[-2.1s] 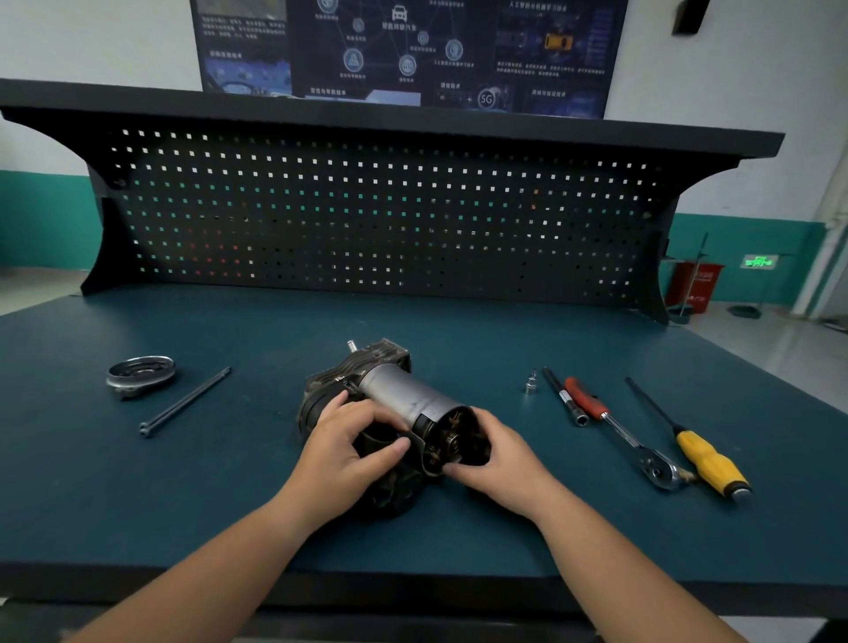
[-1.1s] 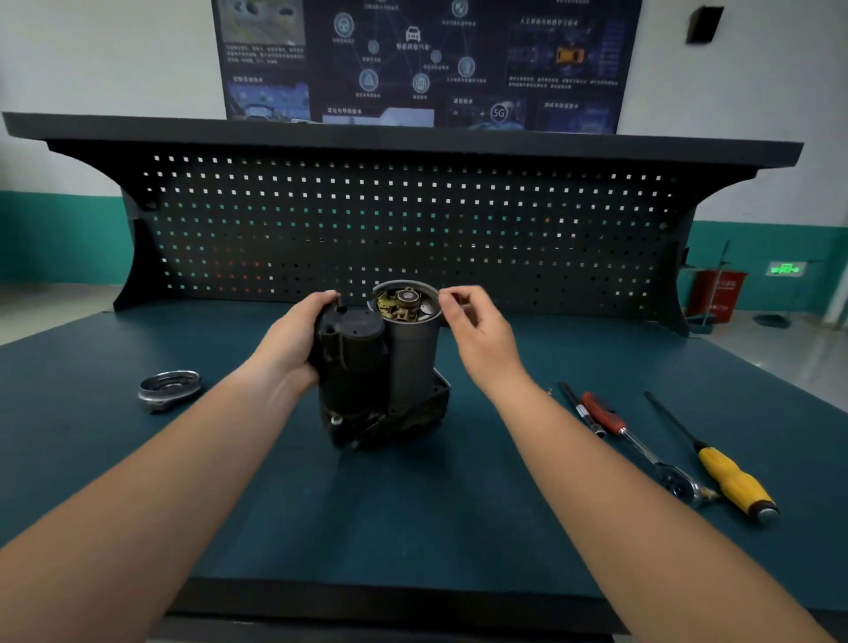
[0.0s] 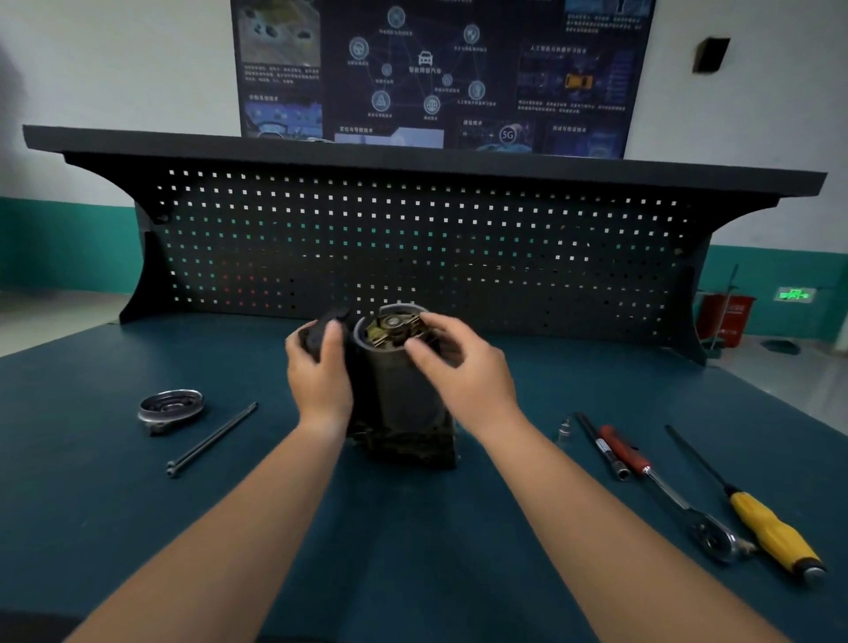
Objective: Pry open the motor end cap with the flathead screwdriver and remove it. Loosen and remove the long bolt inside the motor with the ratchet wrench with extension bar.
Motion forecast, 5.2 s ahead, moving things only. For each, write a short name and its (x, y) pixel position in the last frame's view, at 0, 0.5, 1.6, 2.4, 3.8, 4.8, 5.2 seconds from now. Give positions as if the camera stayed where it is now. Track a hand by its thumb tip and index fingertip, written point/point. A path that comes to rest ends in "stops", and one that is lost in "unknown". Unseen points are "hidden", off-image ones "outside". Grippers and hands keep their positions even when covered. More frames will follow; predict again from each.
black and silver starter motor: (388, 384) (377, 371) (467, 452) (464, 456) (463, 434) (453, 402) (453, 402)
red-handled ratchet wrench: (662, 487) (662, 487) (662, 487) (662, 487) (720, 421) hidden hidden
small chrome bit socket: (745, 546) (745, 546) (745, 546) (745, 546) (611, 460) hidden hidden
left hand: (329, 322)/(321, 325) (324, 317)/(346, 293) (481, 405)/(494, 382) (472, 449)/(481, 408) (503, 454)/(494, 415) unknown
right hand: (405, 341)/(417, 316) (399, 421)/(419, 324) (437, 557)/(472, 441) (494, 564)/(481, 470) (659, 434)/(649, 431) unknown

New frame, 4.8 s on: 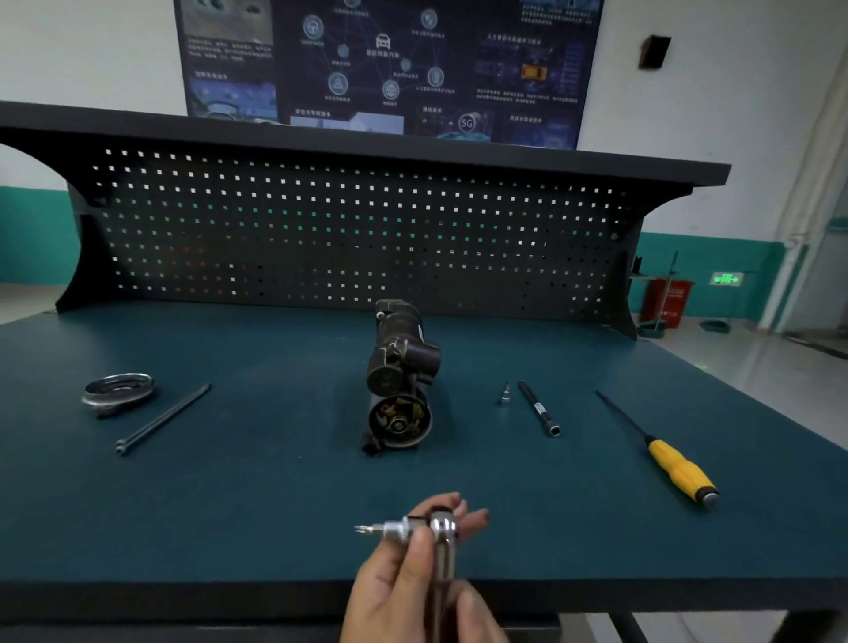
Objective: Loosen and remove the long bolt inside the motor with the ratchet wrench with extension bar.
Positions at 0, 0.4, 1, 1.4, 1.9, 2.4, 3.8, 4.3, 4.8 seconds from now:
red-handled ratchet wrench: hidden hidden hidden (552, 404) (628, 441) hidden hidden hidden hidden
steel extension bar: (539, 408) (539, 408) (539, 408) (538, 408) (559, 389) hidden hidden hidden hidden
small chrome bit socket: hidden hidden hidden (337, 474) (303, 481) hidden hidden hidden hidden

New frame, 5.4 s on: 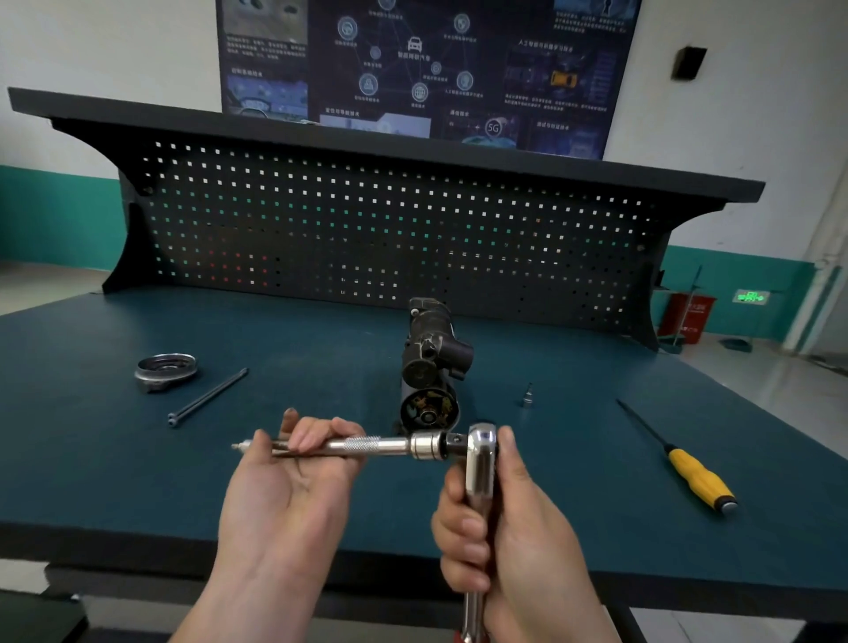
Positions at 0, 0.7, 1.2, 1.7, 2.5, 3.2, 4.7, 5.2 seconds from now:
red-handled ratchet wrench: (476, 583) (441, 524) (450, 563) hidden hidden (526, 384) (531, 369) (528, 362)
steel extension bar: (364, 447) (339, 476) (347, 479) hidden hidden (422, 354) (416, 352) (414, 342)
small chrome bit socket: (258, 448) (250, 471) (252, 454) hidden hidden (410, 310) stops
left hand: (265, 421)/(283, 413) (271, 438)/(271, 459) (272, 430)/(274, 449) unknown
right hand: (506, 430)/(453, 507) (466, 490)/(403, 525) (458, 508)/(399, 544) unknown

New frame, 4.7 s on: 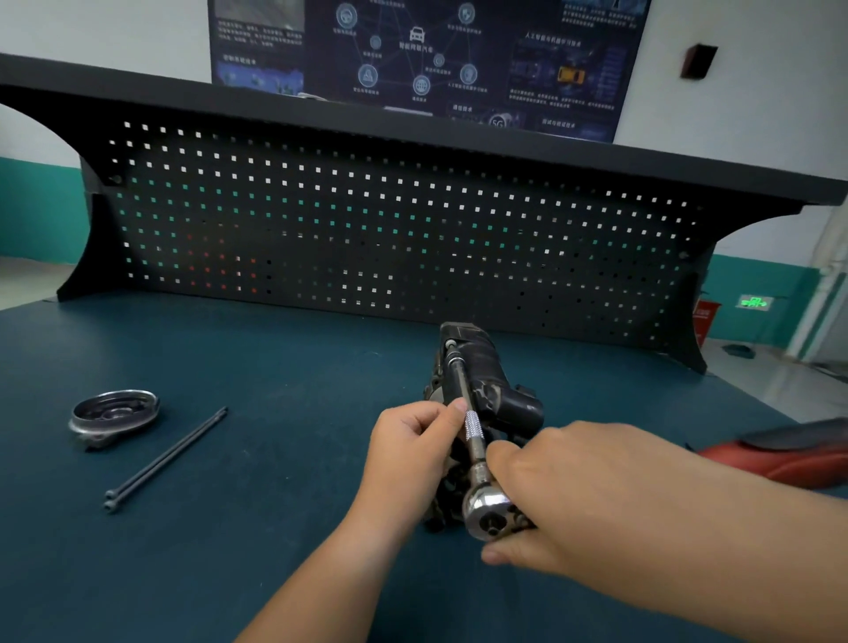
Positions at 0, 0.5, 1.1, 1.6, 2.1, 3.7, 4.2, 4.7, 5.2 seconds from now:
black and silver starter motor: (482, 414) (482, 414) (482, 414) (482, 414) (482, 414) hidden hidden (516, 414) (558, 408)
red-handled ratchet wrench: (682, 473) (685, 467) (588, 580) hidden hidden hidden (666, 395) (694, 409) (660, 518)
steel extension bar: (472, 422) (473, 410) (490, 420) hidden hidden hidden (635, 473) (539, 442) (489, 439)
small chrome bit socket: (454, 355) (458, 354) (471, 361) hidden hidden hidden hidden hidden (480, 360)
left hand: (475, 393)/(437, 452) (506, 411)/(506, 435) (500, 393)/(512, 429) unknown
right hand: (463, 548)/(482, 477) (461, 532)/(479, 433) (517, 560)/(517, 457) unknown

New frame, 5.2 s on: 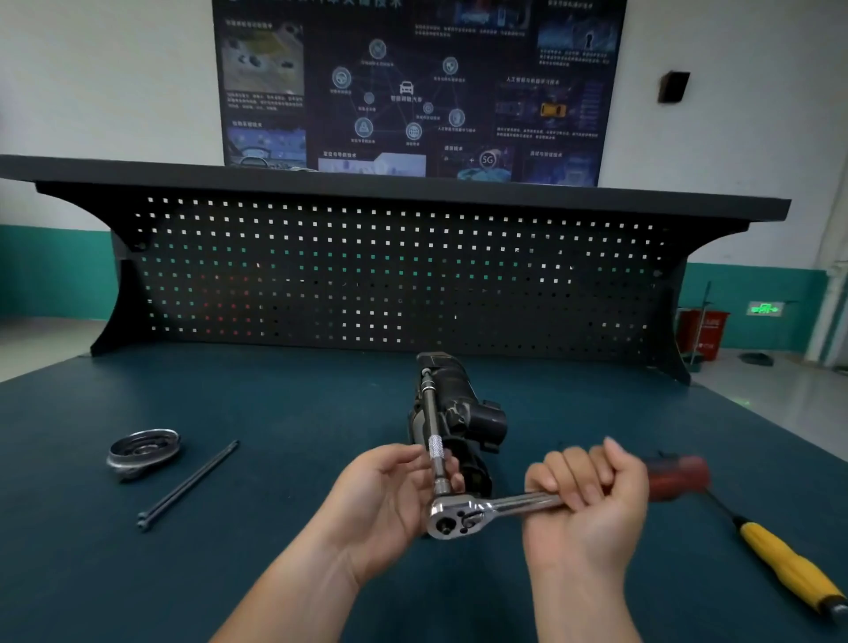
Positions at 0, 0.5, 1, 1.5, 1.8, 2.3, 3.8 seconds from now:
red-handled ratchet wrench: (563, 496) (557, 435) (556, 395) (572, 409) (563, 407) (511, 345) (412, 371)
steel extension bar: (436, 444) (437, 430) (440, 404) (453, 416) (449, 408) (447, 397) hidden
small chrome bit socket: (427, 382) (425, 379) (425, 372) (434, 374) (435, 370) (424, 360) hidden
left hand: (436, 451)/(465, 454) (456, 422)/(449, 450) (456, 396)/(456, 421) (465, 403)/(471, 426) (456, 398)/(462, 418) (445, 370)/(467, 373) unknown
right hand: (594, 434)/(608, 484) (574, 369)/(593, 410) (567, 320)/(589, 362) (578, 339)/(602, 380) (567, 342)/(589, 380) (499, 290)/(523, 312) (369, 364)/(378, 344)

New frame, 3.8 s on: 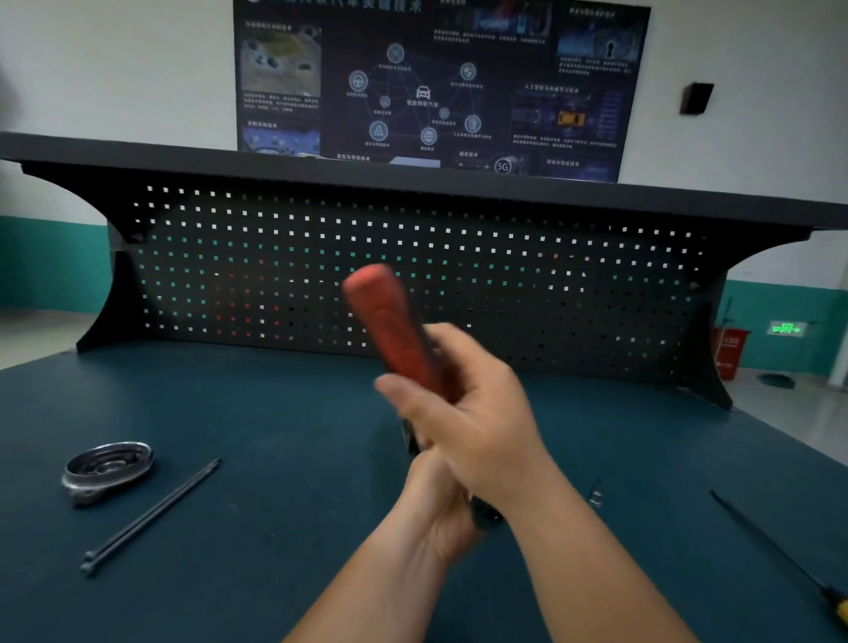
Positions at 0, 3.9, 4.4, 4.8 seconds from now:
red-handled ratchet wrench: (435, 398) (411, 446) (578, 429) (563, 419)
right hand: (375, 387)/(389, 359) (403, 472)/(374, 445) (579, 401)/(543, 423) unknown

